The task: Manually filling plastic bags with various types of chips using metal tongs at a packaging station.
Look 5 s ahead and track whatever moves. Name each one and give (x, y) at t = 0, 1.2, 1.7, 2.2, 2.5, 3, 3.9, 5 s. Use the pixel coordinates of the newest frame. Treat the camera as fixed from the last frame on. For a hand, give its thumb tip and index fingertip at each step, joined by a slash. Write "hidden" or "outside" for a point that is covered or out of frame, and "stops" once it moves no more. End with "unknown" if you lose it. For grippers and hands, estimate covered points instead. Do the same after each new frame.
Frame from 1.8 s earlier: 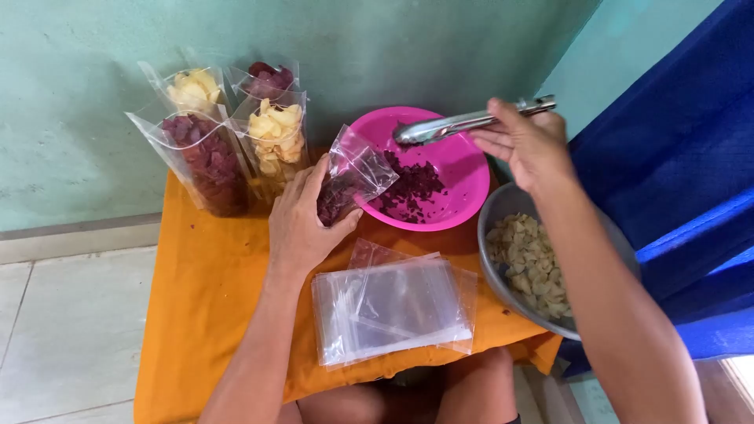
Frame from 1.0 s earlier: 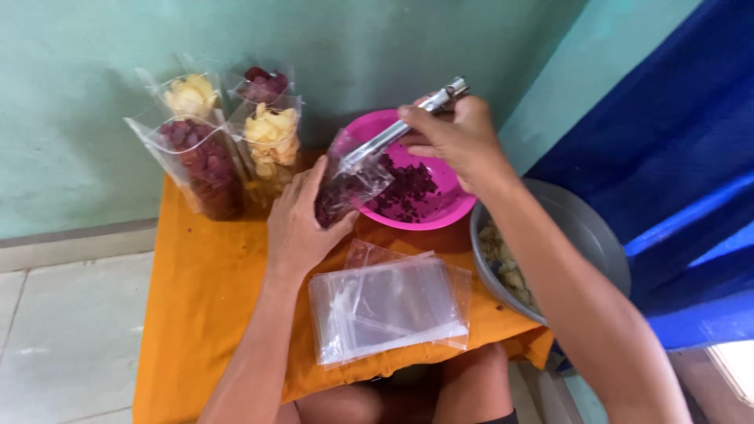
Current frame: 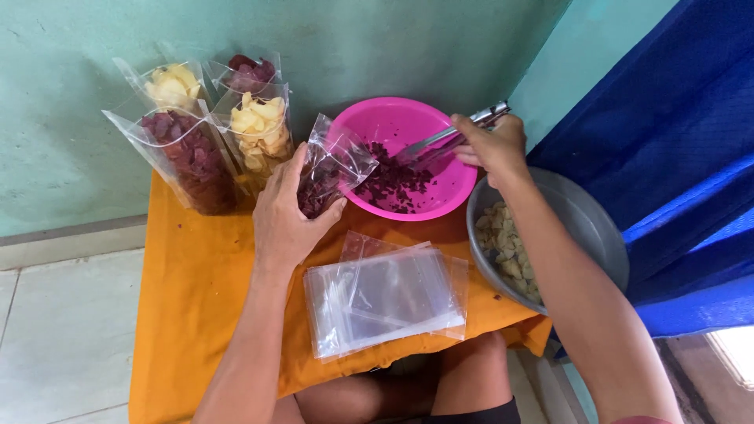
metal tongs: (451, 135) (416, 115) (425, 100) (437, 175) (423, 194) stops
clear zip bag of purple chips: (329, 172) (336, 176) (333, 177) (310, 185) (267, 202) (271, 217) (267, 211) (265, 210)
left hand: (342, 202)/(304, 143) (348, 201)/(311, 147) (345, 200)/(306, 145) (333, 204)/(264, 143) (306, 205)/(211, 178) (241, 235)/(242, 222) (243, 242)/(244, 244) (242, 243)/(244, 242)
right hand: (450, 114)/(474, 122) (423, 90)/(442, 100) (437, 70)/(448, 75) (419, 180)/(444, 165) (427, 219)/(438, 191) (356, 243)/(356, 225) (302, 226)/(299, 229) (306, 227)/(303, 226)

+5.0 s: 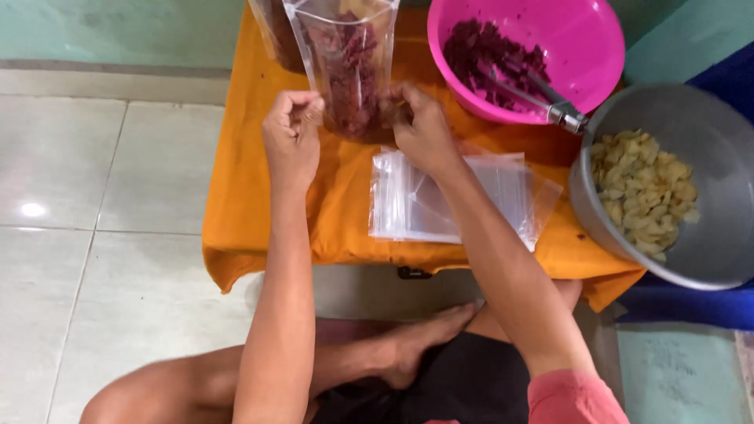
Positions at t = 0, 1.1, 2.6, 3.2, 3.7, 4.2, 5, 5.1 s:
metal tongs: (536, 94) (536, 94) (606, 34) (546, 31) (532, 51) outside outside outside
clear zip bag of purple chips: (349, 68) (338, 78) (438, 47) (410, 55) (421, 46) (430, 47) (427, 45) (423, 28)
left hand: (318, 98)/(320, 99) (342, 120)/(292, 52) (428, 67)/(429, 17) (424, 77)/(398, 30) (425, 56)/outside (429, 50)/outside (426, 53)/outside (422, 42)/outside
right hand: (386, 102)/(384, 100) (369, 112)/(366, 115) (654, 28)/(643, 18) (584, 29)/(560, 40) (564, 44)/(548, 38) outside outside outside

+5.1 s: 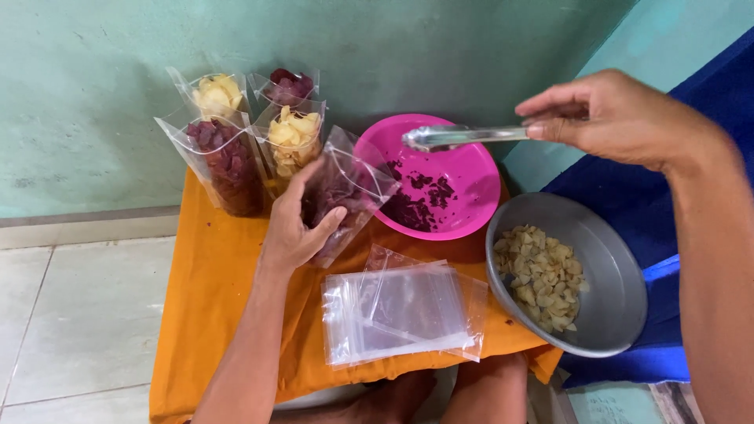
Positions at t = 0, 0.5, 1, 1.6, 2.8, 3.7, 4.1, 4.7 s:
metal tongs: (485, 134) (447, 201) (465, 172) (438, 144) (432, 188) (458, 121) (406, 139) (442, 114)
clear zip bag of purple chips: (344, 196) (346, 198) (350, 197) (349, 197) (328, 196) (339, 200) stops
left hand: (344, 209)/(324, 161) (346, 211)/(325, 164) (352, 210)/(329, 161) (354, 209)/(324, 160) (347, 204)/(305, 161) (352, 211)/(318, 162) stops
right hand: (528, 135)/(516, 116) (466, 191)/(460, 194) (495, 168)/(486, 156) (472, 143)/(458, 117) (458, 184)/(448, 178) (500, 127)/(487, 103) (444, 131)/(429, 112) (490, 112)/(475, 78)

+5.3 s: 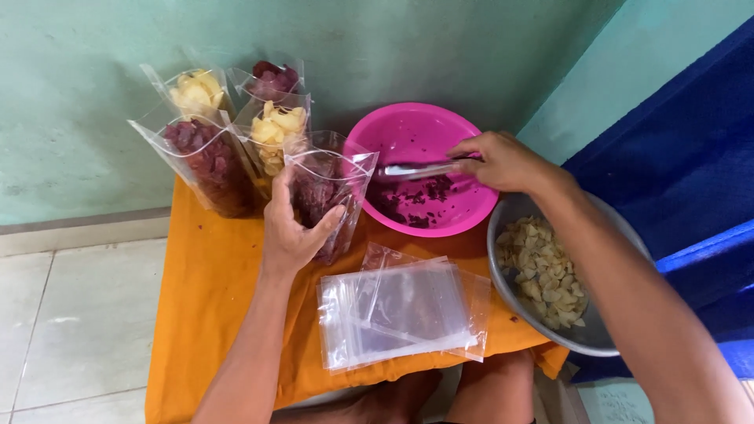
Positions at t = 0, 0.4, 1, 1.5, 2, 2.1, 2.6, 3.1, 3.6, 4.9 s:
metal tongs: (434, 170) (472, 174) (473, 155) (449, 201) (423, 172) (424, 171) (427, 173) (462, 134) (428, 136) (460, 148)
left hand: (344, 208)/(304, 162) (344, 209)/(305, 163) (345, 209)/(307, 165) (341, 206)/(304, 162) (343, 207)/(303, 162) (342, 207)/(303, 163) (344, 208)/(304, 163) (341, 209)/(304, 157) (350, 211)/(311, 156) (328, 208)/(287, 163)
right hand: (453, 172)/(445, 165) (501, 185)/(499, 193) (490, 166)/(493, 165) (478, 187)/(475, 204) (445, 171)/(442, 181) (447, 173)/(443, 182) (443, 175)/(437, 185) (504, 147)/(491, 145) (472, 129)/(456, 137) (487, 156)/(482, 144)

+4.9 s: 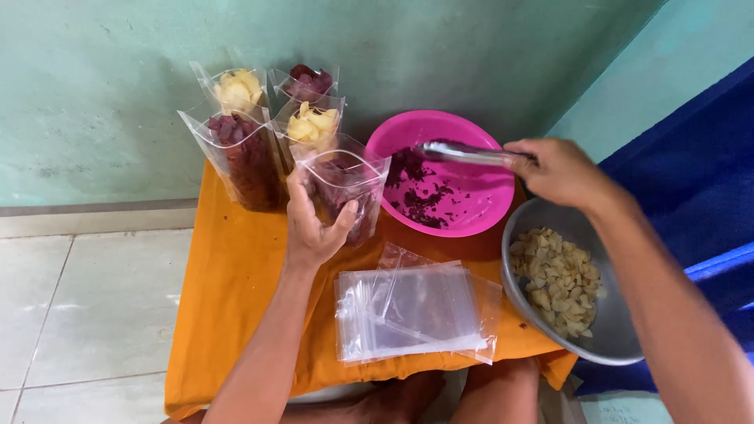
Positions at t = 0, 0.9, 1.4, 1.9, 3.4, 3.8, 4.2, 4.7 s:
metal tongs: (481, 155) (455, 168) (442, 176) (442, 180) (463, 125) (464, 183) (442, 179) (474, 153)
right hand: (507, 164)/(502, 154) (483, 179)/(476, 167) (461, 200)/(460, 185) (463, 200)/(460, 192) (504, 150)/(491, 128) (484, 203)/(486, 188) (465, 199)/(464, 193) (506, 179)/(499, 168)

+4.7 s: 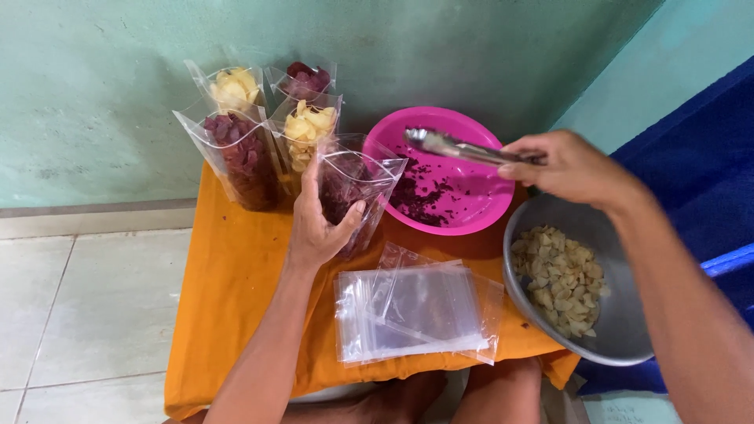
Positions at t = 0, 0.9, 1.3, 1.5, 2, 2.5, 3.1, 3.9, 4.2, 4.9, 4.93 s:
metal tongs: (474, 152) (461, 129) (465, 182) (471, 192) (440, 178) (466, 172) (460, 144) (466, 135) (455, 194) (439, 198) (439, 198)
clear zip bag of purple chips: (355, 196) (353, 197) (354, 196) (355, 195) (354, 194) (355, 196) (354, 195) (353, 196) (312, 198) (342, 202) (342, 201)
left hand: (362, 204)/(325, 149) (361, 203)/(321, 149) (361, 204)/(322, 147) (361, 202)/(321, 144) (360, 202)/(321, 146) (361, 203)/(323, 144) (362, 203)/(324, 147) (362, 204)/(322, 147) (328, 207)/(268, 149) (269, 243)/(255, 210) (273, 246)/(259, 215)
right hand: (507, 178)/(499, 167) (501, 155)/(492, 132) (489, 198)/(491, 187) (489, 211)/(495, 200) (461, 203)/(464, 201) (488, 196)/(488, 184) (503, 163)/(490, 146) (507, 167)/(507, 144) (461, 215)/(474, 208) (315, 253)/(333, 223) (314, 254)/(332, 224)

